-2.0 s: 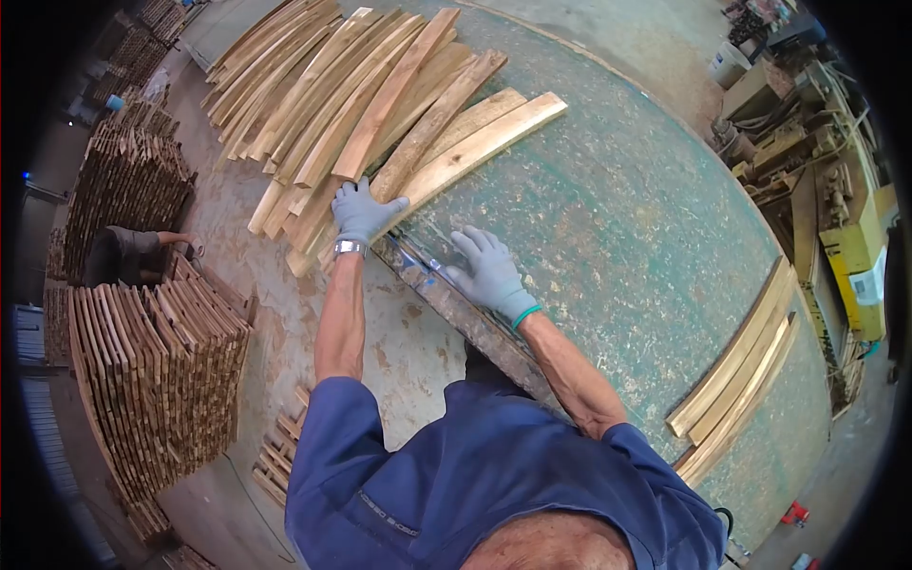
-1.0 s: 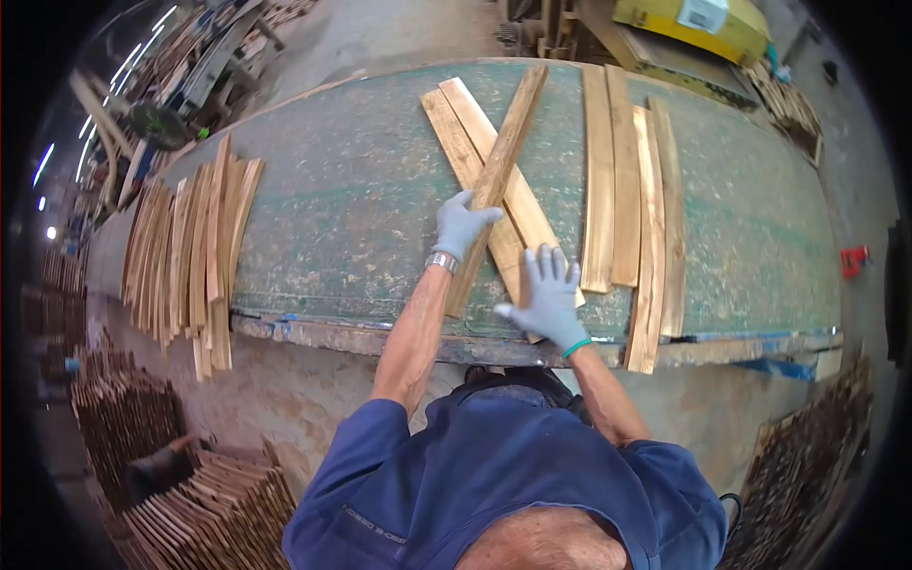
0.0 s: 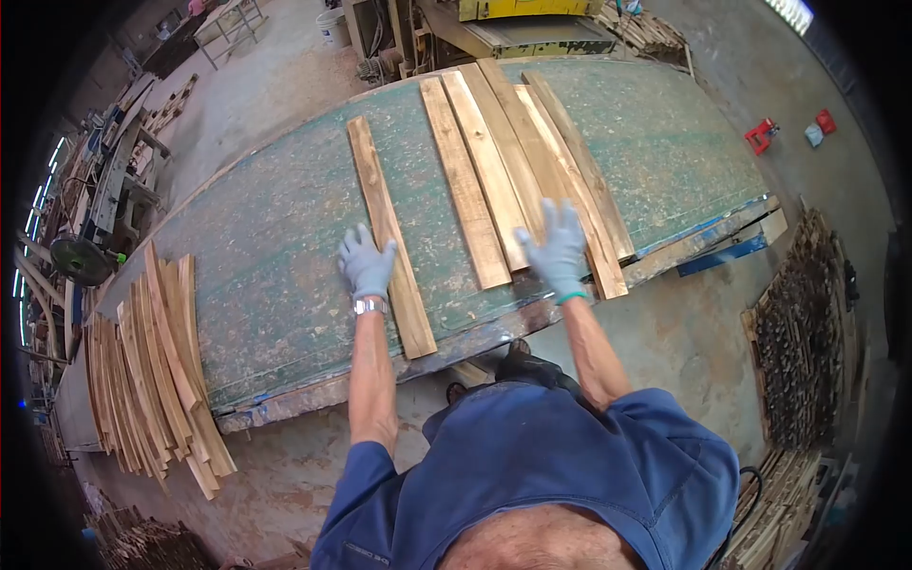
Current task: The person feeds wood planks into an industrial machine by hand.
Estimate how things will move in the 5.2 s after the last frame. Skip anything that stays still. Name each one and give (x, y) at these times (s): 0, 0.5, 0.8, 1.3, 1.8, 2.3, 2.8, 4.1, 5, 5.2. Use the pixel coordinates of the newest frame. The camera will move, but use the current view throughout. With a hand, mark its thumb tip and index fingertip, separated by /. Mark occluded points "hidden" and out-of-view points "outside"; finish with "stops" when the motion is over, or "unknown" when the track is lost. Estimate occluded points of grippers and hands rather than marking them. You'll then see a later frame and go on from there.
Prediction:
knotty brown wood plank: (389, 235) (438, 180) (500, 165) (604, 136) (627, 105) (596, 63) (536, 31) (525, 19) hidden hidden
tan wood plank: (463, 178) (488, 162) (548, 150) (643, 127) (640, 108) (607, 66) (557, 29) (535, 19) hidden hidden
pale wood plank with knot: (487, 168) (515, 155) (591, 129) (657, 122) (655, 111) (621, 74) (569, 33) (547, 20) hidden hidden
tan wood plank: (510, 157) (503, 159) (550, 150) (628, 129) (634, 122) (616, 87) (567, 38) (558, 20) hidden hidden
brown wood plank: (530, 150) (559, 140) (602, 121) (668, 114) (668, 106) (638, 75) (584, 35) (569, 19) hidden hidden
streaked wood plank: (573, 185) (585, 156) (611, 147) (663, 129) (658, 111) (638, 79) (586, 36) (579, 19) hidden hidden
grey-brown wood plank: (584, 160) (591, 151) (614, 144) (664, 125) (660, 109) (641, 76) (591, 34) (587, 18) hidden hidden
left hand: (398, 245)/(364, 228) (443, 167)/(422, 155) (504, 159)/(477, 146) (609, 142)/(584, 120) (662, 214)/(643, 179) (647, 164)/(628, 137) (574, 70)/(552, 52) (501, 165)/(481, 149) (202, 420)/(196, 422) (188, 449)/(195, 458)
right hand: (516, 235)/(547, 201) (623, 255)/(634, 213) (654, 219)/(658, 194) (697, 190)/(697, 168) (676, 191)/(676, 156) (660, 157)/(660, 127) (587, 69)/(587, 49) (632, 173)/(630, 153) (408, 329)/(390, 305) (305, 393)/(283, 373)

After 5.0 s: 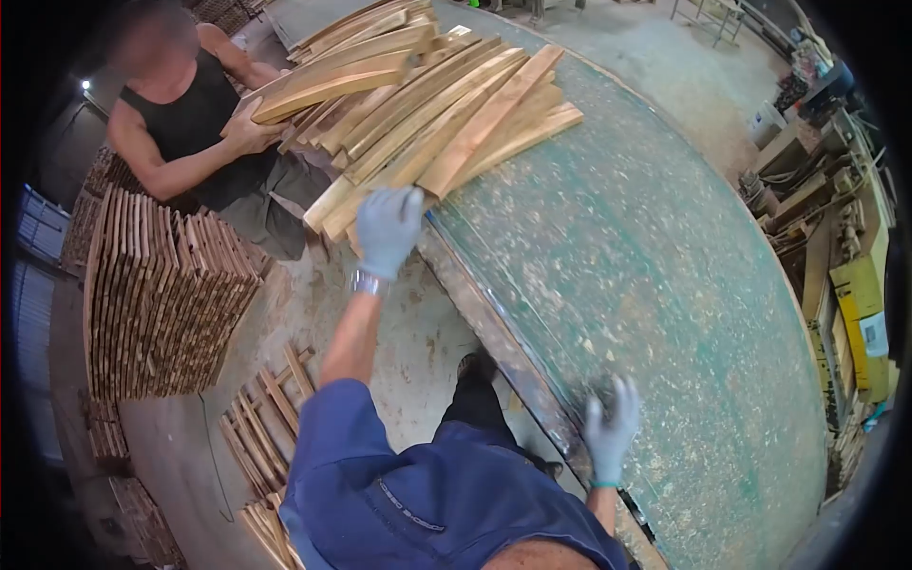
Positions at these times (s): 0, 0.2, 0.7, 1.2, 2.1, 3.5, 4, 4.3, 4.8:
orange-brown wood plank: hidden hidden hidden hidden hidden (719, 390) (692, 367) (617, 292) (616, 284)
white wood plank: hidden hidden hidden hidden (710, 347) (669, 336) stops
olive-brown wood plank: hidden hidden hidden hidden (735, 468) (735, 468) (735, 468) (735, 468) (714, 410)
light orange wood plank: hidden hidden hidden hidden (692, 427) (720, 468) stops
dark red-brown wood plank: hidden hidden hidden hidden (687, 410) (721, 505) (751, 508) (750, 519) (760, 511)
left hand: (419, 197)/(409, 186) (359, 169)/(350, 176) (399, 229)/(395, 216) (460, 462)/(454, 448) (679, 416)/(673, 345) (701, 440)/(700, 400) (697, 409)/(706, 390) (610, 322)/(612, 286) (689, 418)/(704, 396)
right hand: (599, 402)/(618, 380) (507, 320)/(521, 292) (505, 388)/(516, 365) (558, 506)/(569, 493) (676, 448)/(716, 436) (695, 506)/(728, 505) (697, 546)/(733, 541) (722, 554)/(735, 539) (719, 545)/(731, 546)

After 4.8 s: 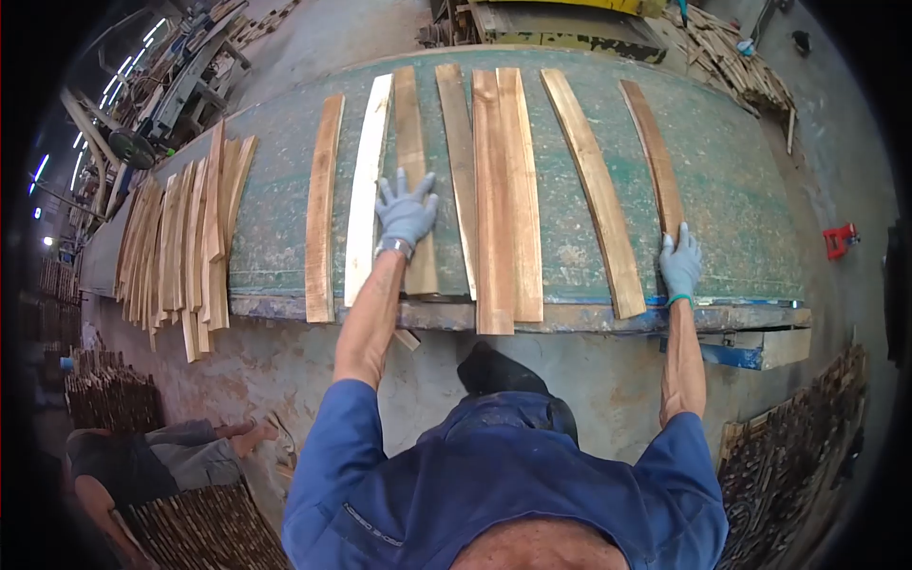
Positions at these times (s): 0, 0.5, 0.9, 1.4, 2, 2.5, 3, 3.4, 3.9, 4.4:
olive-brown wood plank: (413, 174) (403, 174) (403, 174) (415, 156) (500, 135) (479, 151) (531, 150) (533, 120) (530, 74) (528, 75)
tan wood plank: (459, 171) (459, 171) (470, 176) (476, 183) (523, 157) (429, 137) (498, 150) (498, 128) (499, 88) (498, 85)
reddish wood plank: (492, 199) (531, 171) (533, 173) (533, 173) (552, 167) (546, 165) (557, 159) (559, 130) (544, 54) (545, 53)
light orange wood plank: (523, 192) (562, 169) (564, 170) (564, 170) (581, 165) (580, 165) (587, 158) (585, 132) (565, 47) (565, 45)
yellowish wood plank: (597, 188) (597, 188) (597, 188) (595, 186) (605, 176) (606, 179) (609, 158) (607, 141) (581, 54) (580, 53)
dark red-brown wood plank: (660, 171) (662, 169) (664, 165) (623, 166) (637, 171) (637, 174) (637, 154) (634, 129) (602, 44) (603, 43)
left hand: (435, 200)/(429, 177) (559, 209)/(539, 179) (489, 193)/(478, 175) (420, 173)/(392, 178) (554, 200)/(527, 154) (444, 167)/(426, 141) (515, 164)/(493, 135) (576, 265)/(567, 213) (568, 155)/(529, 125) (530, 153)/(510, 126)
right hand: (668, 237)/(684, 224) (666, 243)/(680, 226) (662, 242)/(683, 221) (622, 243)/(634, 215) (586, 301)/(609, 251) (592, 297)/(613, 257) (611, 255)/(628, 223) (597, 259)/(621, 211) (584, 113)/(595, 88) (584, 111)/(596, 87)

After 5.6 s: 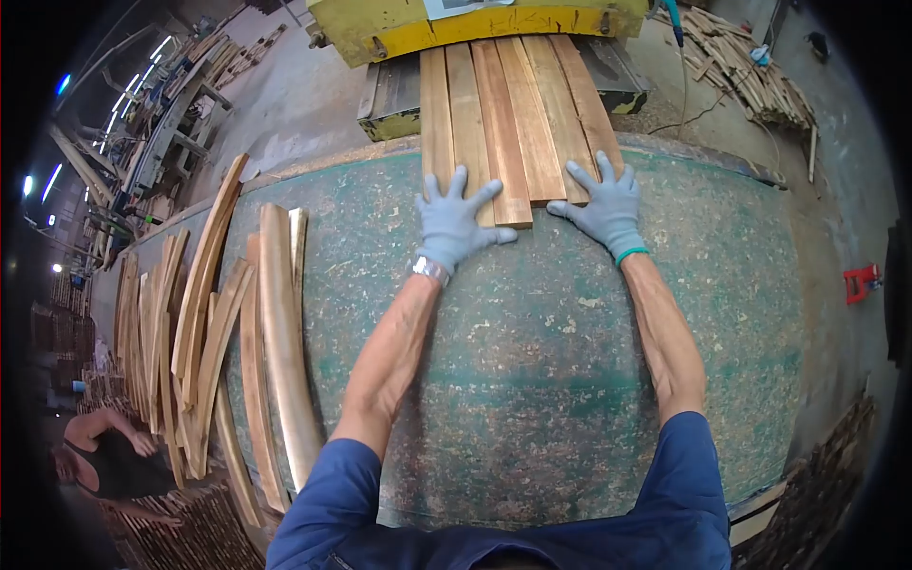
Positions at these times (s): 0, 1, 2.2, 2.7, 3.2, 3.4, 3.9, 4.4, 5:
orange-brown wood plank: (255, 370) (255, 370) (387, 409) (361, 472) (361, 472) (361, 472) (361, 472) (457, 420) (356, 375)
white wood plank: (298, 285) (298, 285) (400, 445) (361, 513) (361, 513) (361, 513) (361, 513) (467, 458) (354, 408)
olive-brown wood plank: (467, 128) (443, 84) hidden hidden hidden hidden hidden hidden hidden
tan wood plank: (436, 128) (422, 86) hidden hidden hidden hidden hidden hidden hidden
reddish wood plank: (500, 131) (469, 87) hidden hidden hidden hidden hidden hidden hidden
light orange wood plank: (532, 121) (500, 80) hidden hidden hidden hidden hidden hidden hidden
yellowish wood plank: (561, 117) (526, 77) hidden hidden hidden hidden hidden hidden hidden
dark red-brown wood plank: (591, 111) (551, 72) hidden hidden hidden hidden hidden hidden hidden
pale-edged brown wood plank: hidden hidden (390, 494) outside outside outside outside (461, 511) (334, 473)
brown wood plank: hidden hidden (220, 389) (231, 397) (304, 360) (365, 392) (404, 430) (404, 430) (343, 386)
orange-brown wood plank: hidden hidden (203, 333) (203, 333) (208, 319) (215, 355) (315, 418) (339, 391) (319, 364)
pale wood plank: hidden hidden (196, 286) (196, 286) (198, 280) (199, 311) (268, 388) (308, 359) (300, 344)
left hand: (511, 241)/(494, 186) (488, 136)/(470, 95) (403, 403)/(393, 365) (235, 441)/(206, 412) (209, 362)/(182, 327) (212, 388)/(195, 353) (263, 466)/(276, 447) (300, 408)/(283, 371) (339, 458)/(313, 405)
right hand: (552, 209)/(573, 166) (524, 123)/(542, 87) (431, 450)/(459, 417) (279, 445)/(272, 413) (313, 437)/(316, 414) (346, 435)/(351, 419) (271, 462)/(302, 433) (494, 447)/(553, 438) (422, 405)/(454, 353)

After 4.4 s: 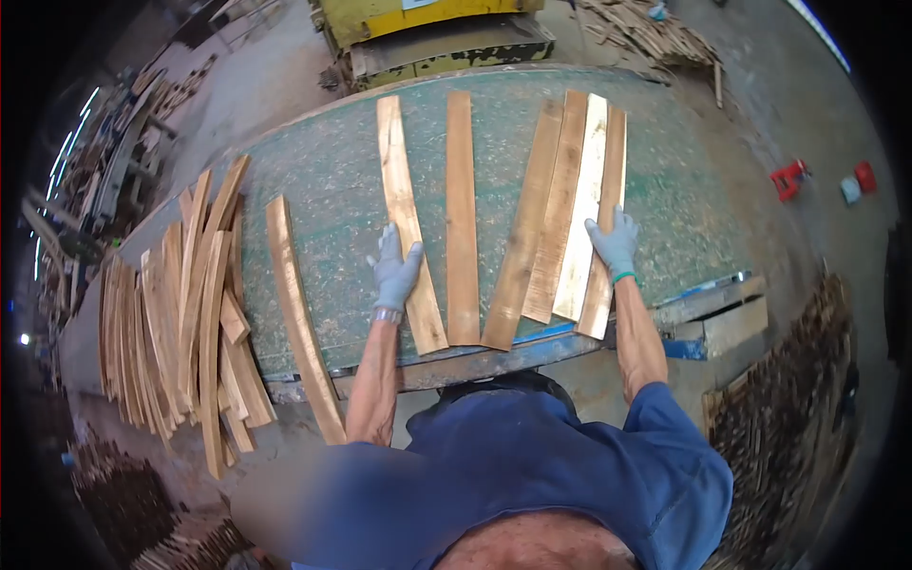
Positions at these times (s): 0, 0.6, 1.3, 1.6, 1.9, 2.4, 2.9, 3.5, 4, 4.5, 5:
orange-brown wood plank: (560, 204) (513, 146) (482, 75) (460, 53) (450, 50) (433, 49) (401, 43) (401, 43) hidden hidden hidden
white wood plank: (586, 207) (541, 134) (503, 58) (480, 37) (466, 37) (442, 39) (400, 38) (400, 38) hidden hidden hidden
pale-edged brown wood plank: (608, 221) (574, 121) (520, 43) (495, 27) (476, 28) (452, 34) (408, 35) (408, 35) hidden hidden hidden
brown wood plank: (526, 221) (489, 176) (462, 88) (442, 61) (432, 55) (418, 53) (396, 47) (396, 47) hidden hidden hidden
orange-brown wood plank: (460, 214) (458, 174) (438, 89) (422, 62) (413, 54) (403, 56) (384, 51) (384, 51) hidden hidden hidden
pale wood plank: (405, 221) (426, 175) (413, 93) (398, 68) (391, 62) (386, 61) (368, 58) (368, 58) hidden hidden hidden
glossy brown wood plank: (296, 316) (296, 316) (296, 316) (296, 316) (296, 316) (296, 316) (296, 316) (314, 296) (419, 238) (502, 192) (508, 167)
golden wood plank: (211, 349) (211, 349) (211, 349) (211, 349) (211, 349) (211, 349) (211, 349) (229, 341) (392, 289) (468, 253) (473, 210)
brown wood plank: hidden hidden hidden hidden hidden hidden (220, 213) (205, 258) (322, 189) (432, 139) (357, 175)
pale yellow wood plank: hidden hidden hidden hidden hidden hidden hidden (188, 259) (294, 231) (407, 171) (407, 171)
pinkish wood plank: hidden hidden hidden hidden hidden hidden hidden hidden (227, 242) (245, 239) (245, 239)
left hand: (419, 246)/(390, 224) (484, 255)/(455, 210) (497, 177)/(471, 141) (463, 110)/(442, 85) (451, 88)/(430, 69) (442, 78)/(422, 60) (261, 174)/(240, 174) (202, 314)/(186, 334) (357, 264)/(316, 252) (437, 193)/(410, 181) (385, 221)/(358, 222)
right hand: (588, 223)/(618, 208) (541, 186)/(553, 147) (522, 157)/(523, 123) (487, 100)/(489, 77) (473, 80)/(475, 59) (463, 68)/(459, 52) (440, 73)/(435, 52) (314, 367)/(308, 347) (411, 275)/(394, 240) (484, 198)/(483, 174) (461, 244)/(458, 210)

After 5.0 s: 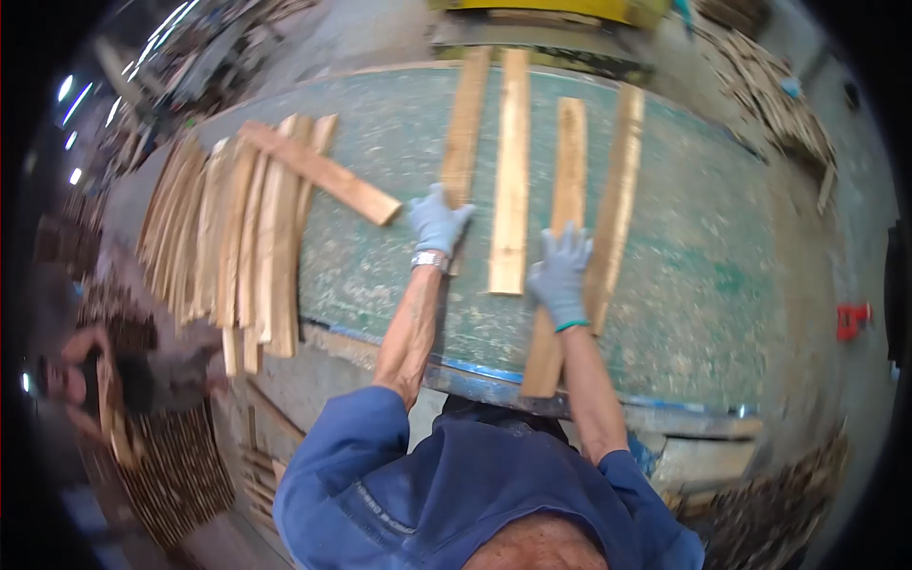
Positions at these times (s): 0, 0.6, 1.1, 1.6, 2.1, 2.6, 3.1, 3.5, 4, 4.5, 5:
glossy brown wood plank: (617, 207) (623, 211) (574, 190) (561, 125) (548, 43) (537, 33) (533, 26) (506, 18) (506, 18) hidden hidden
golden wood plank: (564, 235) (565, 204) (544, 195) (535, 133) (531, 48) (524, 38) (526, 29) (484, 18) (484, 18) hidden hidden
brown wood plank: (460, 150) (460, 159) (481, 150) (481, 120) (488, 39) (480, 37) (440, 25) (440, 25) (440, 25) hidden hidden
pale yellow wood plank: (512, 171) (512, 171) (512, 171) (508, 127) (508, 43) (494, 35) (462, 24) (462, 24) (462, 24) hidden hidden
pinkish wood plank: (321, 171) (406, 173) (455, 138) (457, 108) (468, 34) (462, 35) (419, 28) (419, 28) (419, 28) hidden hidden
bunch of wood planks: hidden hidden (281, 226) (281, 226) (281, 226) (281, 226) (281, 226) (285, 222) (289, 224) (392, 210) (393, 206)
left hand: (472, 210)/(443, 200) (427, 235)/(398, 201) (480, 266)/(463, 212) (498, 264)/(493, 217) (507, 107)/(500, 77) (509, 77)/(499, 50) (484, 71)/(482, 44) (281, 190)/(254, 196) (267, 185)/(251, 201) (379, 181)/(354, 162) (394, 206)/(356, 183)
right hand: (539, 266)/(550, 230) (604, 236)/(623, 218) (524, 352)/(549, 302) (520, 263)/(542, 225) (525, 102)/(542, 81) (526, 70)/(539, 51) (537, 58)/(541, 39) (441, 72)/(449, 51) (338, 250)/(346, 218) (379, 253)/(432, 203) (401, 259)/(437, 223)

